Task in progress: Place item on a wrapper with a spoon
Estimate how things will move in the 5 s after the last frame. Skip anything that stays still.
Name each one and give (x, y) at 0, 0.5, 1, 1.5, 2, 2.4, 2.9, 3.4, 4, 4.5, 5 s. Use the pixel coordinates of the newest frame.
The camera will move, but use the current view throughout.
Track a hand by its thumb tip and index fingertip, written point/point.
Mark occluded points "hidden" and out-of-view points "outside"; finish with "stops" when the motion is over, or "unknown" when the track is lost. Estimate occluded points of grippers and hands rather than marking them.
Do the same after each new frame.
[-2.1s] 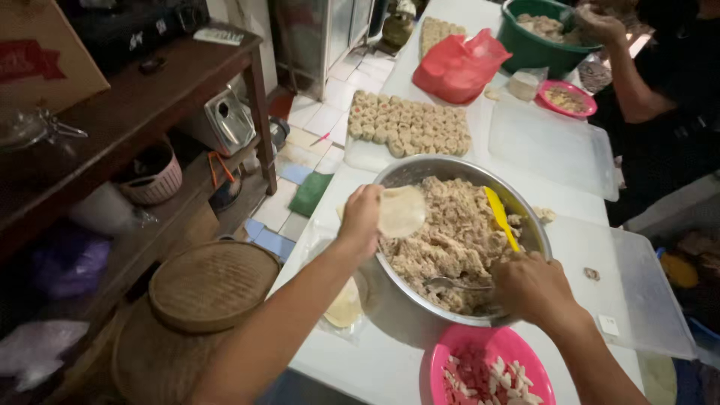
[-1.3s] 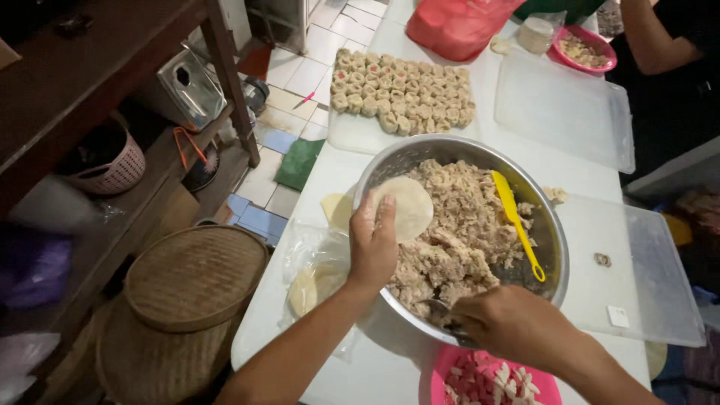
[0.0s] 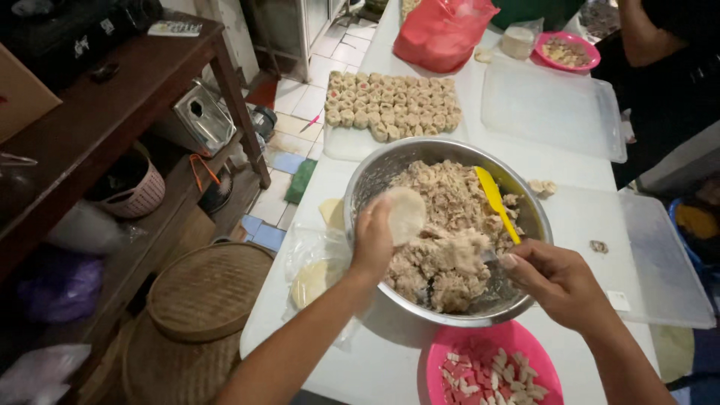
metal spoon: (491, 256) (490, 254) (400, 225) (446, 263) (470, 269) (463, 251) (432, 281) (469, 294) (478, 264) (475, 270) (490, 243)
round dumpling wrapper: (402, 215) (404, 215) (359, 179) (372, 187) (432, 251) (427, 241) (391, 211) (395, 222) (439, 273) (453, 260) (463, 266)
left hand: (385, 198)/(387, 199) (388, 200)/(389, 194) (337, 175)/(352, 164) (348, 181)/(368, 183) (441, 237)/(451, 242) (450, 232)/(447, 244) (397, 210)/(402, 202) (391, 200)/(387, 193) (454, 224)/(455, 238) (456, 227)/(468, 256) (483, 270)/(430, 237)
right hand: (502, 260)/(499, 270) (506, 262)/(508, 271) (407, 241)/(406, 240) (461, 270)/(459, 276) (494, 274)/(491, 272) (493, 272)/(487, 262) (451, 289)/(453, 290) (489, 299)/(490, 309) (499, 268)/(502, 270) (499, 277)/(499, 290) (480, 268)/(474, 273)

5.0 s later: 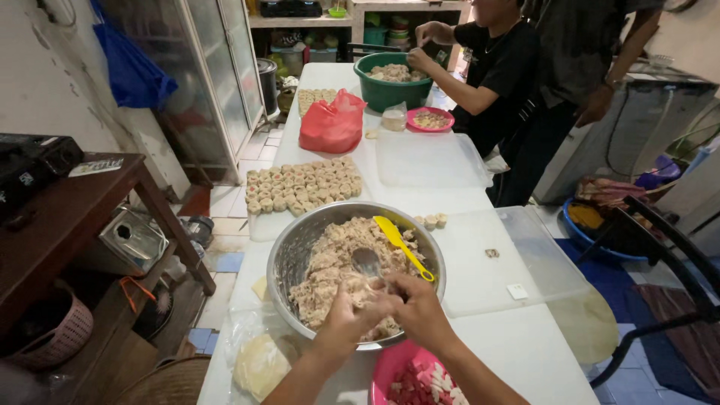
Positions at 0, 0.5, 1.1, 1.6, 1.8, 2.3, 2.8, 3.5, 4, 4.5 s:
metal spoon: (374, 271) (380, 299) (394, 284) (377, 315) (397, 291) (384, 312) (378, 315) (375, 316) stops
round dumpling wrapper: (362, 297) (343, 310) (342, 306) (343, 316) (345, 308) (344, 316) (341, 320) (344, 320) stops
left hand: (371, 293)/(340, 285) (366, 322)/(351, 301) (361, 320)/(345, 291) (363, 316)/(361, 307) (373, 327)/(352, 302) (348, 313)/(356, 305) (355, 322)/(355, 301) (354, 323)/(350, 306) (359, 329)/(353, 303) (358, 326)/(357, 308)
right hand: (371, 293)/(370, 299) (395, 298)/(399, 310) (403, 295)/(410, 300) (399, 310)/(409, 317) (407, 298)/(416, 292) (398, 308)/(409, 317) (393, 314)/(403, 321) (383, 318)/(395, 321) (386, 319)/(396, 319) (385, 324)/(399, 325)

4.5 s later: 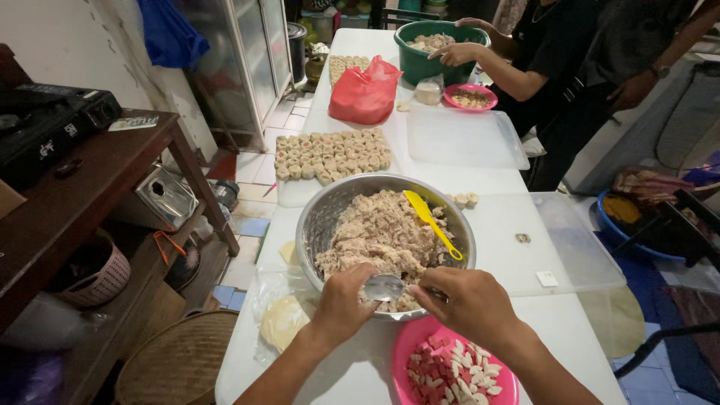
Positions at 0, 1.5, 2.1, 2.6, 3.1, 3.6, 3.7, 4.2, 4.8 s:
metal spoon: (401, 289) (397, 283) (391, 289) (388, 290) (395, 281) (402, 272) (416, 260) (414, 274) (414, 279)
round dumpling wrapper: (368, 291) (362, 285) (360, 290) (358, 290) (358, 279) (365, 277) (358, 272) (352, 267) (410, 230)
left hand: (383, 293)/(383, 276) (380, 291)/(379, 274) (374, 290)/(373, 280) (382, 288)/(376, 281) (368, 287)/(361, 263) (384, 284)/(375, 274) (387, 279)/(366, 267) (379, 278)/(363, 257) (411, 250)/(396, 232)
right hand: (411, 293)/(425, 295) (409, 285)/(421, 288) (402, 288)/(409, 290) (398, 289)/(405, 290) (407, 281)/(417, 287) (419, 280)/(426, 287) (430, 264)/(439, 266) (417, 268)/(431, 280) (406, 274)/(403, 250)

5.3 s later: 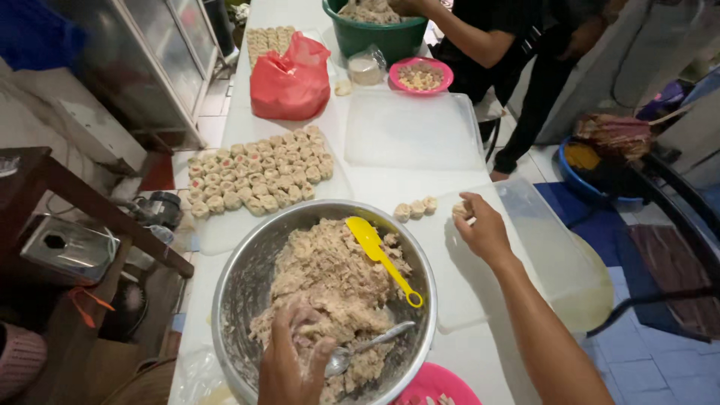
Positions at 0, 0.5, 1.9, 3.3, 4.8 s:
metal spoon: (367, 344) (367, 344) (367, 344) (367, 344) (316, 311)
round dumpling wrapper: (461, 210) (444, 197) (440, 203) stops
round dumpling wrapper: hidden hidden outside (245, 372) (245, 263)
left hand: (326, 339)/(305, 304) (333, 337)/(298, 305) outside outside/(187, 402) (215, 294)/(202, 277)
right hand: (458, 216)/(459, 199) (441, 210)/(451, 185) (486, 311)/(495, 289) outside (329, 325)/(333, 313)

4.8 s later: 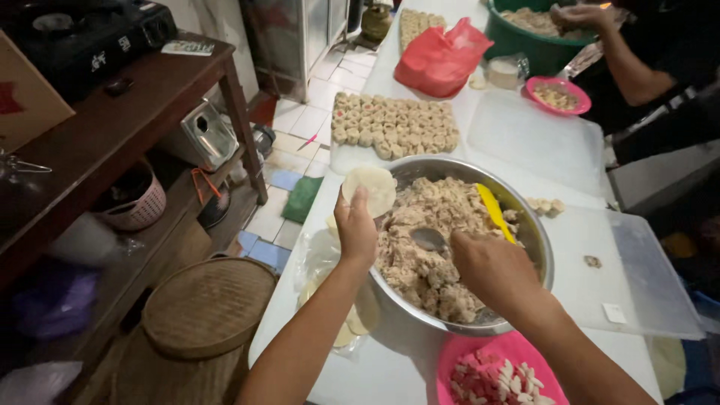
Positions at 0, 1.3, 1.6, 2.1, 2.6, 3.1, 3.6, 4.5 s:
metal spoon: (441, 244) (419, 283) (505, 268) (494, 257) (503, 244) (463, 242) (491, 236) (510, 263)
round dumpling wrapper: (369, 191) (377, 195) (397, 212) (420, 244) (420, 242) (428, 246) (458, 254) (433, 261)
left hand: (362, 197)/(354, 180) (363, 189)/(365, 181) (389, 200)/(392, 194) (449, 233)/(434, 234) (440, 218)/(429, 225) (431, 216)/(440, 233) (417, 209)/(471, 249) (465, 291)/(449, 261)
right hand: (453, 258)/(456, 252) (436, 285)/(436, 305) (514, 278)/(514, 297) (510, 270)/(508, 266) (512, 262)/(512, 264) (463, 262)/(462, 277) (472, 267)/(487, 280) (521, 276)/(520, 273)

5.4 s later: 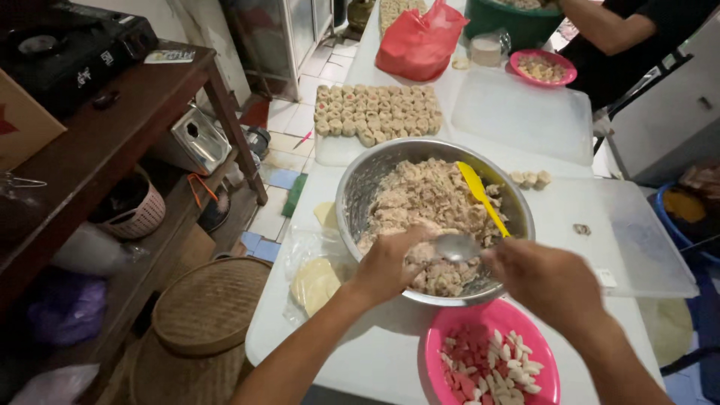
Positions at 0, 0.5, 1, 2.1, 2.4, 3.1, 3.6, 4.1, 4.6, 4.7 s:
metal spoon: (472, 250) (450, 251) (451, 256) (457, 257) (465, 244) (435, 279) stops
round dumpling wrapper: (421, 250) (412, 252) (413, 257) (406, 250) (410, 252) (468, 220) (572, 175) (561, 177) (569, 177) (569, 177)
left hand: (417, 260)/(434, 239) (430, 264)/(426, 250) (415, 263)/(426, 253) (412, 260)/(416, 236) (421, 263)/(414, 251) (447, 244)/(416, 201) (419, 232)/(389, 207) (427, 232)/(398, 204) (432, 225)/(401, 200) (434, 226)/(403, 200)
right hand: (485, 270)/(488, 270) (477, 272)/(486, 270) (465, 269)/(475, 277) (475, 263)/(478, 267) (474, 254)/(481, 253) (464, 244)/(464, 220) (562, 185)/(572, 166) (552, 189)/(559, 173) (541, 250)/(563, 219) (538, 269)/(553, 248)

